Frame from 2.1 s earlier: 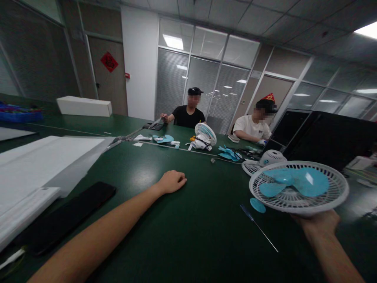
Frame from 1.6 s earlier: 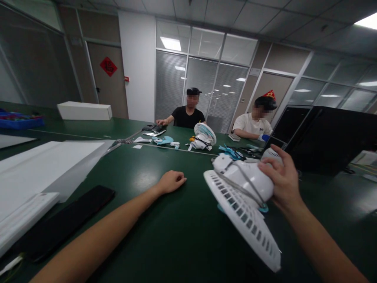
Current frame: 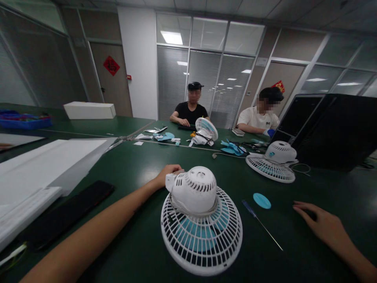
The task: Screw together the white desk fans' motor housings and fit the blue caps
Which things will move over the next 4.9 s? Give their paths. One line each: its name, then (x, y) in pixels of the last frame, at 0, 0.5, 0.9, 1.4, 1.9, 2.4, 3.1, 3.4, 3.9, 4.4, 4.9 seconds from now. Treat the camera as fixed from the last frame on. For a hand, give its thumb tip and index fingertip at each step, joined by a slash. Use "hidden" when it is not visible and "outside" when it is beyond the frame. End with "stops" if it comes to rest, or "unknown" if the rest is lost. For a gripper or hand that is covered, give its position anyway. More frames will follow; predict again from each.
screwdriver with translucent handle: (259, 220) (259, 220) (259, 220) (259, 220) (259, 220) (260, 219) (255, 164) (215, 142) (210, 147) stops
left hand: (184, 173)/(180, 176) (199, 172)/(204, 158) (213, 194)/(210, 166) (215, 198)/(208, 157) (214, 197)/(208, 156) (214, 197)/(209, 168) (216, 198)/(211, 170) (217, 197)/(210, 171) stops

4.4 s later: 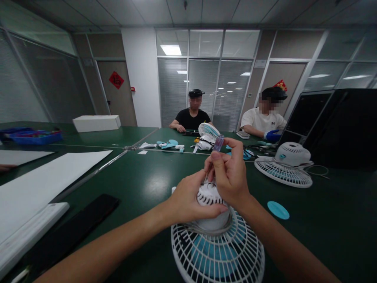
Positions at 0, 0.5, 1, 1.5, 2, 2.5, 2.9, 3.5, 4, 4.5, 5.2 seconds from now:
left hand: (227, 209)/(217, 182) (226, 209)/(216, 183) (226, 208)/(217, 181) (225, 206)/(216, 182) (221, 196)/(217, 183) (207, 179)/(221, 175) (208, 179)/(221, 175) (209, 179)/(222, 174) (210, 175)/(223, 174) (210, 177)/(221, 170) (210, 177)/(223, 175)
right hand: (212, 151)/(216, 146) (212, 152)/(215, 146) (212, 153)/(216, 147) (211, 156)/(216, 147) (207, 153)/(210, 146) (200, 140)/(197, 136) (203, 137)/(194, 132) (200, 144)/(188, 128) (201, 144)/(191, 132) (200, 145)/(199, 135) (203, 146)/(195, 134)

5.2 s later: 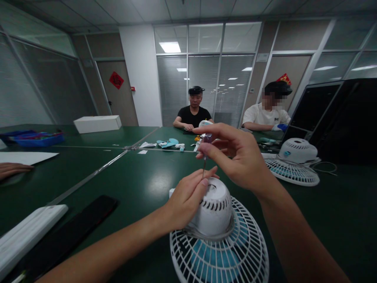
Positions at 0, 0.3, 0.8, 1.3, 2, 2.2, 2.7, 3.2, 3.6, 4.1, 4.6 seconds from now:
white desk fan with blue blades: (216, 231) (216, 229) (217, 226) (217, 225) (217, 225) (217, 225) (217, 223) (216, 233) (213, 234) (213, 236) (213, 237)
screwdriver with translucent handle: (205, 159) (205, 156) (209, 155) (209, 155) (210, 154) (208, 153) (206, 152) (246, 141) (274, 228) (269, 230) (269, 230)
round blue cap: (287, 212) (287, 212) (287, 212) (287, 212) (287, 212) (287, 212) (287, 212) (287, 212) (284, 210) (283, 209) (262, 182)
left hand: (209, 179)/(223, 176) (209, 178)/(223, 175) (208, 179)/(224, 174) (208, 179)/(224, 176) (208, 179)/(223, 173) (208, 179)/(223, 172) (209, 180)/(225, 178) (206, 185)/(220, 171) (205, 183)/(220, 175) (214, 186)/(219, 173) (230, 218)/(214, 161)
right hand: (199, 145)/(191, 133) (201, 147)/(191, 129) (199, 151)/(192, 130) (205, 147)/(193, 125) (205, 147)/(194, 128) (205, 149)/(195, 131) (201, 156)/(193, 140) (244, 128)/(239, 110) (263, 208)/(252, 196) (276, 208)/(280, 197) (264, 192)/(258, 178)

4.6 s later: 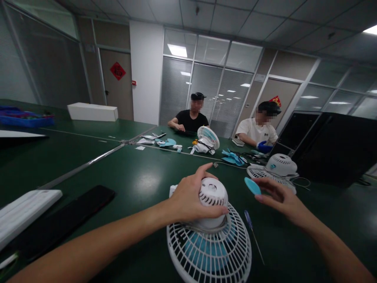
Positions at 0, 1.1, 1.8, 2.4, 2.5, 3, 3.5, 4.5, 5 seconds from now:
white desk fan with blue blades: (210, 228) (214, 228) (217, 228) stops
round blue cap: (253, 186) (215, 185) (217, 188) (217, 185) stops
left hand: (226, 212)/(215, 163) (217, 188)/(218, 178) (220, 189)/(220, 186) (217, 187)/(218, 181) (216, 184)/(219, 183) (214, 179)/(219, 183) (219, 188)/(220, 182) (216, 187)/(226, 185) (218, 190)/(223, 184)
right hand: (254, 195)/(248, 183) (217, 196)/(207, 184) (202, 216)/(218, 175) (202, 213)/(216, 175) (202, 213)/(216, 175) (202, 215)/(218, 173) stops

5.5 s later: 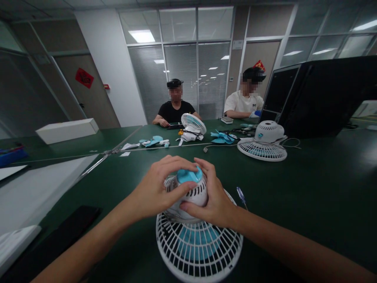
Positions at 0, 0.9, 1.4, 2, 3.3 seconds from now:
left hand: (195, 182)/(199, 173) (190, 175)/(203, 171) (182, 174)/(201, 176) (193, 181)/(191, 162) (168, 153)/(181, 157)
right hand: (181, 208)/(194, 160) (181, 210)/(194, 160) (182, 211)/(194, 161) (181, 211)/(194, 161) (182, 219)/(183, 168)

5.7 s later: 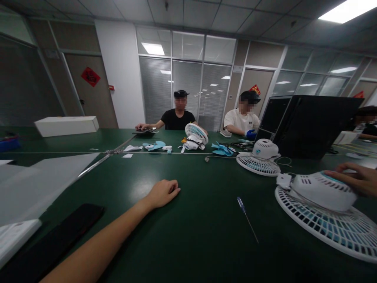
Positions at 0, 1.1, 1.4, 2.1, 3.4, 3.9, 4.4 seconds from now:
white desk fan with blue blades: (327, 209) (329, 207) (329, 207) (329, 207) (294, 184) (279, 203) (203, 228)
round blue cap: (330, 175) hidden hidden (294, 236) stops
left hand: (179, 189)/(175, 193) (179, 189)/(175, 193) (179, 189)/(175, 193) (179, 190)/(174, 193) (179, 189)/(175, 193) (179, 189)/(175, 194) (176, 175)/(175, 181)

